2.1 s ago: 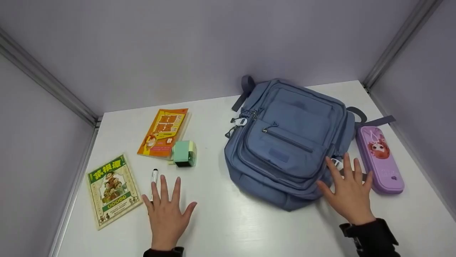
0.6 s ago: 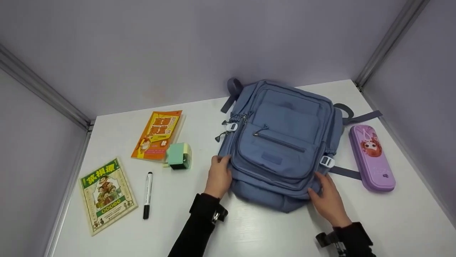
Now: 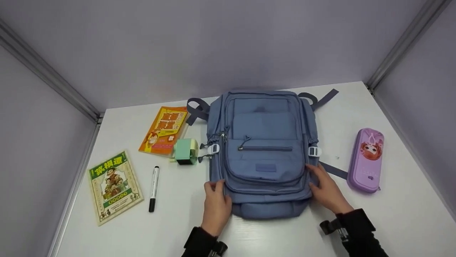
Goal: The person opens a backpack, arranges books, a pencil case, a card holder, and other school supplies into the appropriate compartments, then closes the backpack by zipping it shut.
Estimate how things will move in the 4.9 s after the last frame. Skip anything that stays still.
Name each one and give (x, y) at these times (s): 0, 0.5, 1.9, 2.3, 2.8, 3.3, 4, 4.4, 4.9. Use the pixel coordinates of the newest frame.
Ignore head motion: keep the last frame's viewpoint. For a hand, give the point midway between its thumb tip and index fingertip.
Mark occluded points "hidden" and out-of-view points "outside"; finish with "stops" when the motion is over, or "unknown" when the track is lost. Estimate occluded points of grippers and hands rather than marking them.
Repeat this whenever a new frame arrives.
left hand: (226, 185) (215, 174) (205, 171) (205, 188) (215, 206) (238, 218) (265, 226) (260, 224) (262, 224)
right hand: (308, 173) (308, 172) (272, 193) (272, 192) (272, 192) (273, 192) (274, 191) (270, 197) (259, 220)

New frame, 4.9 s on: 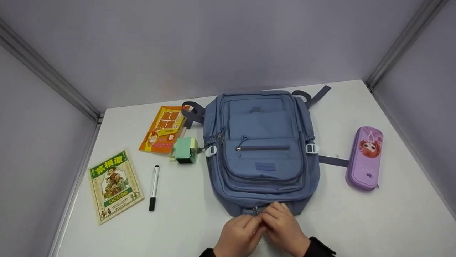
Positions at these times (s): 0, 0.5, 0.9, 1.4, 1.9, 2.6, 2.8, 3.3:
left hand: (261, 221) (245, 204) (253, 208) (250, 206) (248, 200) (237, 189) (233, 181) (224, 166)
right hand: (258, 218) (261, 219) (260, 222) (265, 221) (279, 216) (324, 186) (329, 177) (328, 153)

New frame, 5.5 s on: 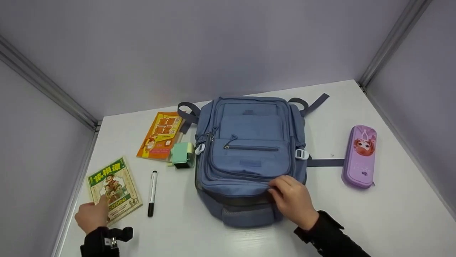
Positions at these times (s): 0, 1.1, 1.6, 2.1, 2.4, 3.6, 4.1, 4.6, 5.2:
green and cream illustrated book: hidden (113, 192) (143, 198) (180, 205) (210, 211) hidden hidden hidden hidden
right hand: (269, 185) (270, 185) (272, 176) (274, 168) (275, 162) (273, 164) (274, 164) (273, 167) (274, 168)

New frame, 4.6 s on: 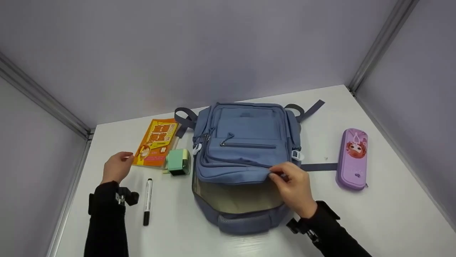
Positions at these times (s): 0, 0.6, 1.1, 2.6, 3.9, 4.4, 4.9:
orange book: (156, 143) (156, 142) (149, 151) (167, 224) hidden hidden hidden

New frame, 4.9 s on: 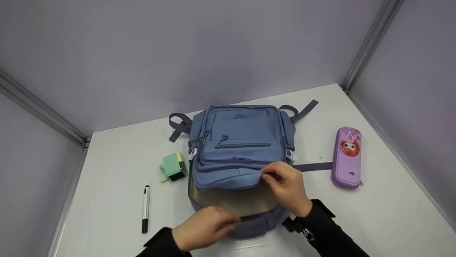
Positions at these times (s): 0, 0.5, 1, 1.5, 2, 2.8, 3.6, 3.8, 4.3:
left hand: (239, 218) (225, 195) (229, 199) (229, 206) (232, 210) (238, 214) stops
right hand: (262, 171) (263, 188) (265, 196) (303, 162) (302, 168) (304, 181) (281, 217) (265, 223) (254, 221)

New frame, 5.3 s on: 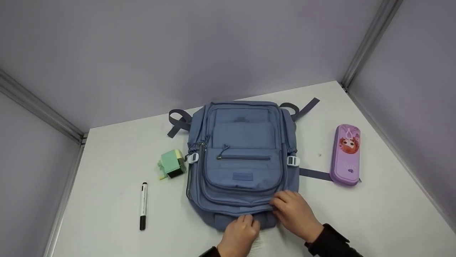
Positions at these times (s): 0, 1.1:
left hand: (253, 222) (187, 205)

